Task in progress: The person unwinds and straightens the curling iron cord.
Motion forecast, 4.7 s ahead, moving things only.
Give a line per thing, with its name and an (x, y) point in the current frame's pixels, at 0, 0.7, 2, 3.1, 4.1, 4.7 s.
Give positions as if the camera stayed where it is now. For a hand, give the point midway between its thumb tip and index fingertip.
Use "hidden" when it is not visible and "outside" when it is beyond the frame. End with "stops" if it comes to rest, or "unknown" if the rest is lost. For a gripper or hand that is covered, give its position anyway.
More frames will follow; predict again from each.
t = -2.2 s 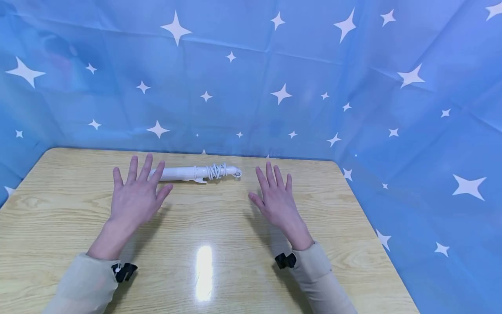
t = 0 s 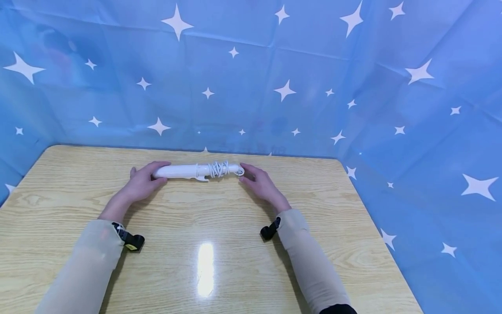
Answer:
white curling iron with cord: (198, 171) (199, 171) (201, 175) (206, 172) (209, 176) (208, 177)
left hand: (174, 170) (176, 170) (178, 175) (180, 171) (183, 172) (184, 175)
right hand: (246, 170) (244, 171) (250, 179) (260, 178) (264, 181) (265, 180)

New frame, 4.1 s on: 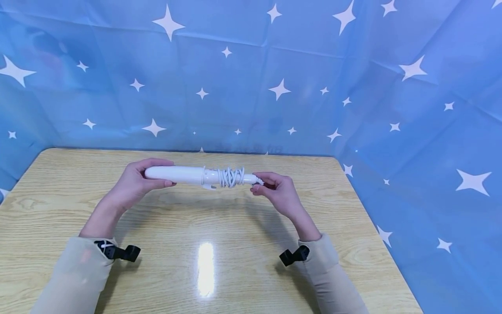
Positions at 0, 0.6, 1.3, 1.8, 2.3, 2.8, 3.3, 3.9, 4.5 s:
white curling iron with cord: (203, 176) (203, 178) (200, 176) (199, 175) (196, 174) (190, 171) stops
left hand: (178, 173) (179, 176) (175, 176) (173, 177) (169, 175) (162, 174) stops
right hand: (260, 181) (261, 180) (264, 175) (266, 176) (272, 177) (283, 179) (281, 176) (257, 192) (274, 181)

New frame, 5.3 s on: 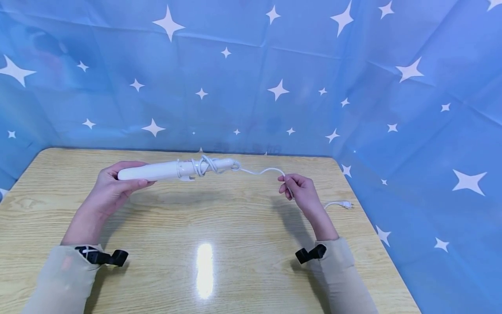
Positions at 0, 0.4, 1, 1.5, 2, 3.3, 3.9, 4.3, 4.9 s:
white curling iron with cord: (179, 169) (182, 173) (184, 173) (181, 174) (175, 174) (176, 177) stops
right hand: (287, 178) (277, 177) (255, 187) (252, 191) (269, 186) (256, 188) (243, 198) stops

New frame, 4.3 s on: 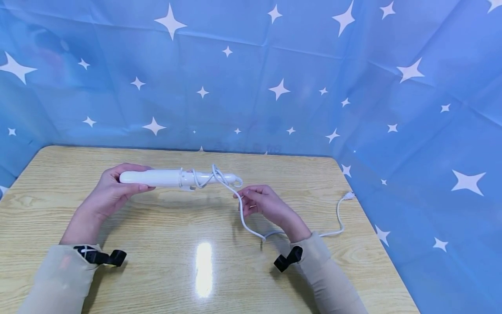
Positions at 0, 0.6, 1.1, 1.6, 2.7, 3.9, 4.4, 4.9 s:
white curling iron with cord: (181, 179) (178, 178) (168, 172) (159, 169) (163, 171) (172, 173) (173, 175) (163, 174)
left hand: (153, 179) (150, 179) (138, 175) (128, 173) (133, 175) (143, 175) (145, 176) (133, 176)
right hand: (244, 196) (241, 198) (267, 179) (275, 174) (264, 178) (223, 188) (230, 192) (251, 179)

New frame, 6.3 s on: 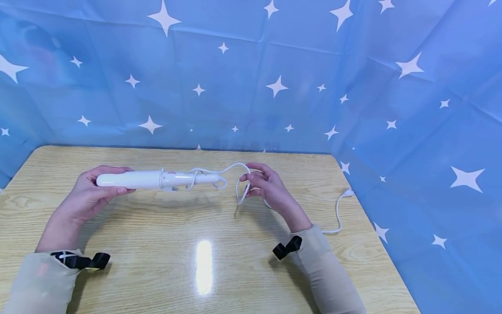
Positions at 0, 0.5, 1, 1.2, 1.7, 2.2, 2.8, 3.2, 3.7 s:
white curling iron with cord: (162, 180) (165, 186) (166, 185) (163, 185) (151, 180) (146, 180) (155, 188) (158, 192) (155, 188)
left hand: (133, 180) (135, 184) (137, 185) (135, 184) (121, 182) (113, 182) (124, 187) stops
right hand: (253, 170) (245, 168) (231, 182) (235, 181) (263, 166) (273, 171) (259, 181) (253, 180) (245, 185)

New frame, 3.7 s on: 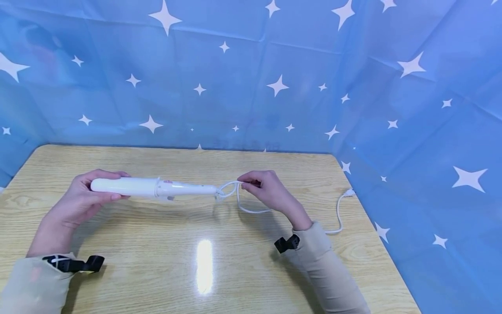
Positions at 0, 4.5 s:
white curling iron with cord: (156, 188) (73, 182)
right hand: (245, 184) (252, 162)

